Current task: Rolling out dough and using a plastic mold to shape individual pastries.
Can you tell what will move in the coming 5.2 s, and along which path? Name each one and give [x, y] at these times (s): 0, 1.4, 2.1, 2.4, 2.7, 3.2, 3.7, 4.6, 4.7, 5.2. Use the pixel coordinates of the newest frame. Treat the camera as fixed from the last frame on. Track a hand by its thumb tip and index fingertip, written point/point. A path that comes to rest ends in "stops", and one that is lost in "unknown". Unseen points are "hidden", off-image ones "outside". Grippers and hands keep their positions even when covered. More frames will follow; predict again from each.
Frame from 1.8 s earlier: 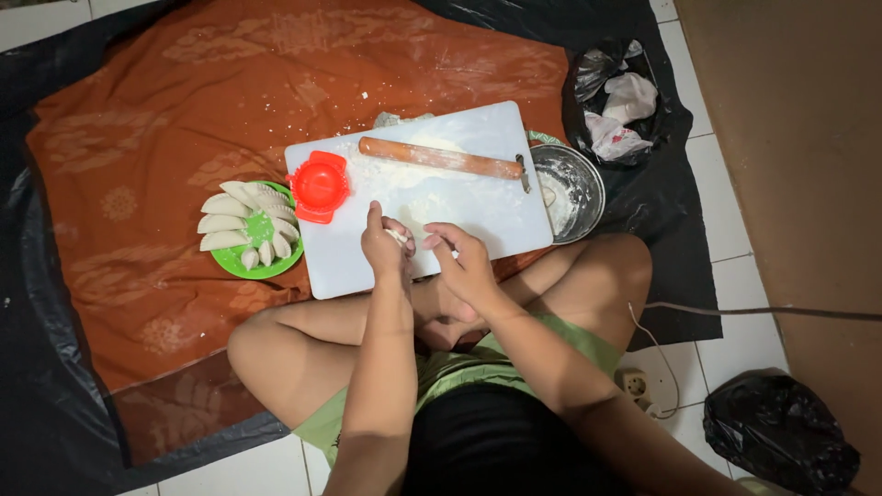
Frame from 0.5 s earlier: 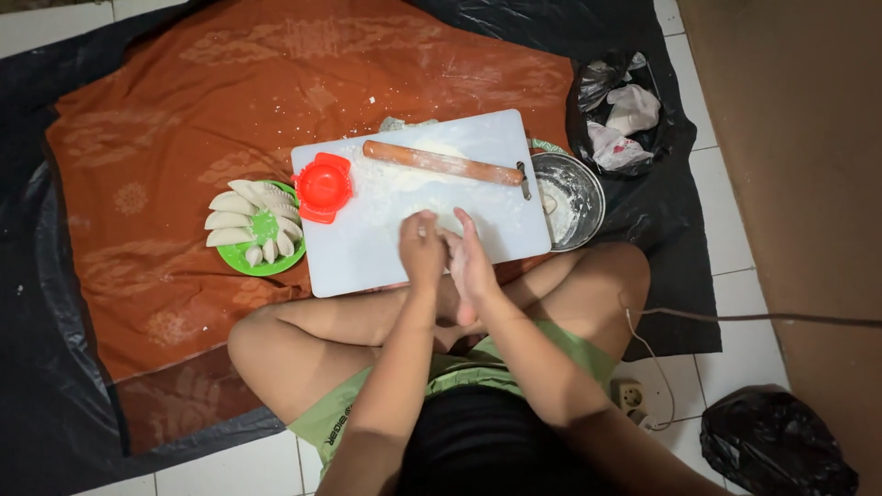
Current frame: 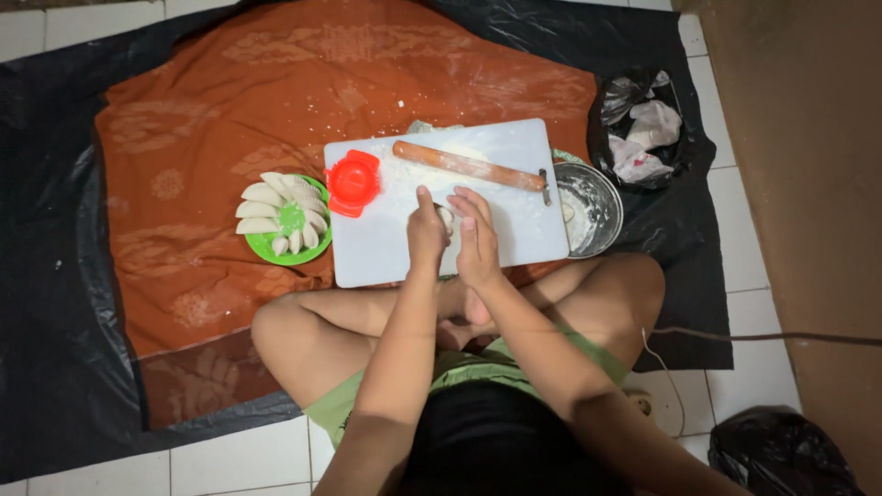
small white dough ball: [445, 218] [456, 237] [418, 228] [444, 234] [478, 222] [410, 229] [452, 230] [434, 232] [436, 229] [458, 232]
left hand: [419, 190]/[446, 221] [415, 198]/[434, 202] [416, 204]/[431, 220] [416, 203]/[442, 221] [437, 207]/[454, 219] [407, 207]/[425, 219] [409, 194]/[431, 196] [411, 201]/[434, 220] [411, 200]/[425, 207] [434, 218]/[449, 211]
right hand: [472, 215]/[448, 198] [474, 218]/[448, 222] [484, 226]/[455, 215] [469, 238]/[438, 213] [477, 201]/[474, 231] [493, 229]/[461, 202] [465, 218]/[445, 222] [461, 251]/[444, 210] [450, 237]/[427, 220] [474, 205]/[462, 208]

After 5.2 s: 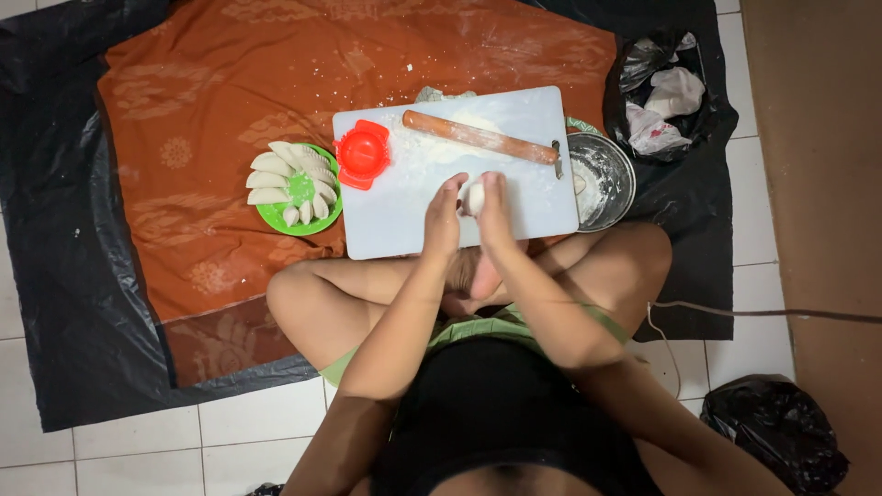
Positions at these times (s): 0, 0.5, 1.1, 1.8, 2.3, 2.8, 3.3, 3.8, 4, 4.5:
small white dough ball: [474, 197] [444, 210] [568, 181] [588, 194] [453, 193] [458, 197] [480, 197] [467, 208] [462, 213] [458, 196]
left hand: [450, 182]/[466, 174] [415, 169]/[440, 192] [378, 190]/[357, 180] [347, 207]/[341, 205] [454, 179]/[458, 176] [438, 175]/[455, 181] [457, 195]/[464, 174] [430, 166]/[450, 197] [431, 179]/[449, 184] [463, 186]/[453, 179]
right hand: [492, 169]/[479, 170] [459, 221]/[437, 196] [557, 172]/[546, 181] [578, 172]/[579, 187] [503, 187]/[471, 172] [473, 203]/[455, 189] [512, 172]/[489, 174] [492, 213]/[465, 181] [475, 205]/[458, 209] [484, 181]/[484, 180]

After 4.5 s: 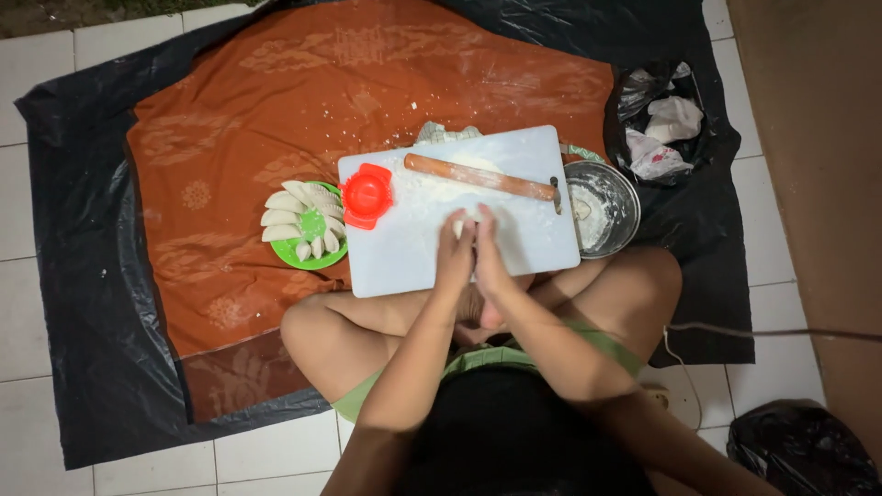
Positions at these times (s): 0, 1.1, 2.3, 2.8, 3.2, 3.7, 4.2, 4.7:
small white dough ball: [464, 226] [478, 222] hidden hidden [509, 218] [506, 224] [503, 230] [440, 230]
left hand: [469, 217]/[460, 210] [474, 224]/[475, 211] [457, 219]/[453, 205] [431, 204]/[453, 219] [460, 216]/[464, 212] [450, 214]/[451, 240] [458, 214]/[465, 217] [448, 212]/[454, 226]
right hand: [489, 211]/[490, 209] [485, 212]/[481, 214] [501, 211]/[480, 208] [482, 241]/[452, 219] [485, 213]/[505, 214] [510, 221]/[476, 220] [483, 216]/[489, 229] [505, 225]/[479, 196]

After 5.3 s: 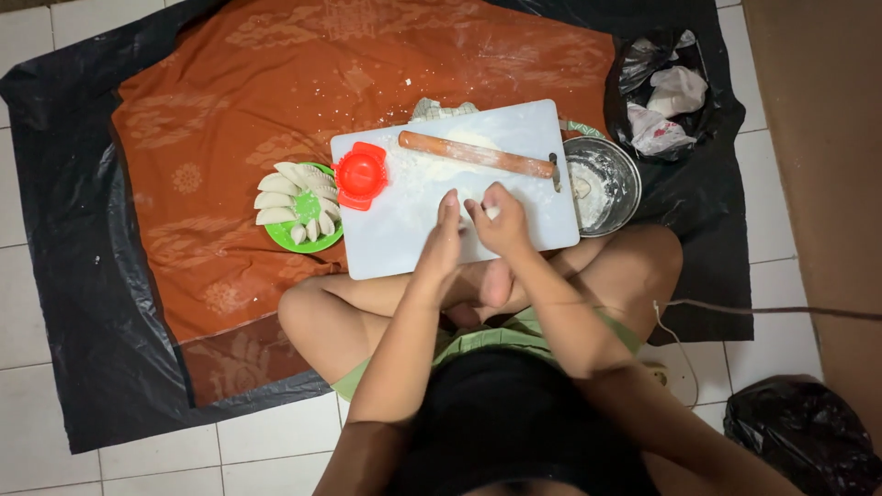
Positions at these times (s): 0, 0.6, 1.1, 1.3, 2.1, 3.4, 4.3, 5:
small white dough ball: [492, 212] [438, 213] [489, 215] [514, 203] [457, 211] hidden [438, 215] [490, 231]
left hand: [450, 194]/[454, 191] [441, 191]/[450, 201] [444, 177]/[463, 182] [452, 192]/[467, 191] [431, 176]/[455, 188] [448, 194]/[443, 189] [448, 190]/[451, 214] [461, 216]/[473, 210]
right hand: [467, 203]/[488, 210] [512, 211]/[476, 200] [469, 203]/[480, 215] [486, 196]/[504, 207] [477, 218]/[449, 201] [480, 207]/[462, 215] [503, 223]/[472, 222] [492, 195]/[491, 224]

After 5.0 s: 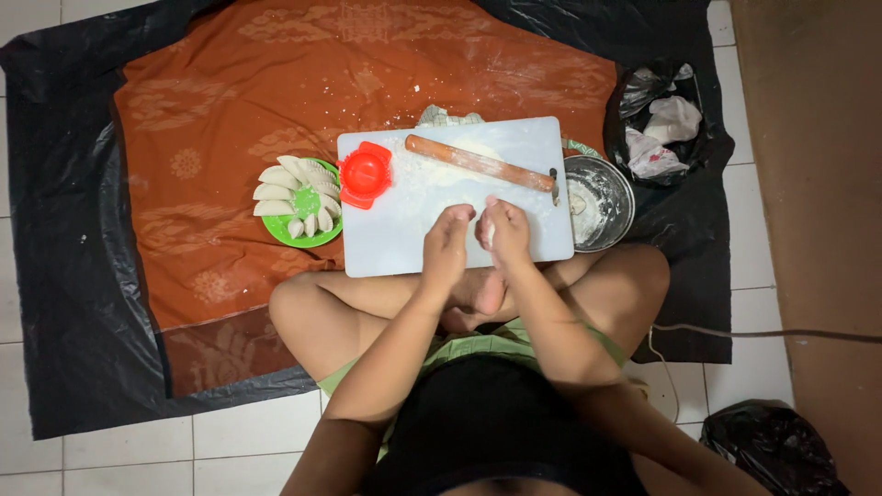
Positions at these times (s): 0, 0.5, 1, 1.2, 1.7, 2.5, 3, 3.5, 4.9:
small white dough ball: [488, 231] [430, 214] [442, 245] [444, 251] [490, 227] [450, 224] [496, 221] [437, 208] hidden
left hand: [461, 214]/[473, 210] [449, 195]/[449, 223] [420, 206]/[436, 212] [406, 217]/[420, 217] [445, 217]/[451, 214] [444, 193]/[454, 231] [446, 208]/[452, 207] [452, 191]/[451, 205] [434, 194]/[444, 197]
right hand: [492, 196]/[489, 225] [489, 228]/[465, 217] [448, 239]/[437, 232] [450, 226]/[435, 240] [465, 217]/[480, 220] [489, 223]/[467, 210] [471, 210]/[485, 231] [491, 218]/[477, 190] [498, 225]/[471, 192]

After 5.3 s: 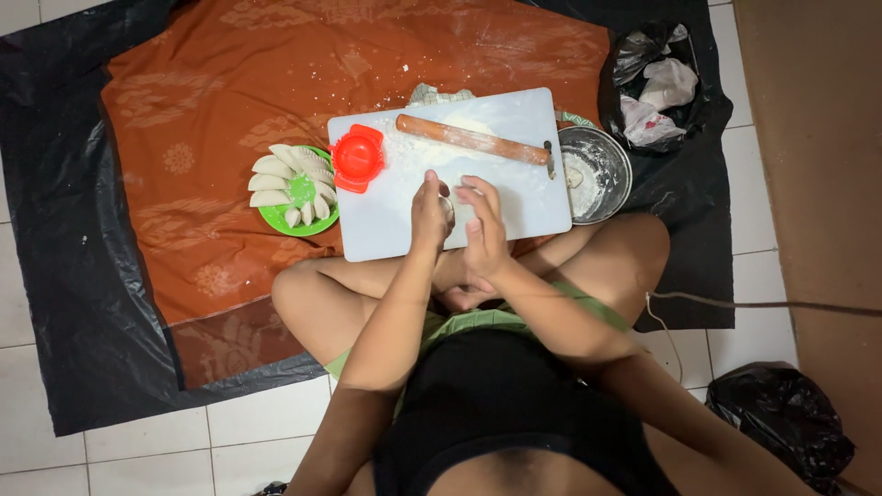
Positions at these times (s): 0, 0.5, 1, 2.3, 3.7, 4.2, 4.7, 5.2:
small white dough ball: [446, 205] [500, 193] [436, 198] [450, 199] [441, 198] [489, 191] [426, 183] [459, 205]
left hand: [427, 174]/[447, 194] [444, 185]/[456, 179] [434, 171]/[441, 189] [427, 165]/[442, 186] [459, 177]/[463, 191] [462, 176]/[453, 175] [434, 169]/[439, 167] [438, 171]/[445, 180]
right hand: [475, 217]/[454, 189] [484, 172]/[491, 206] [501, 194]/[470, 188] [468, 207]/[442, 181] [513, 189]/[476, 171] [467, 182]/[478, 195] [483, 193]/[464, 165] [481, 195]/[457, 179]

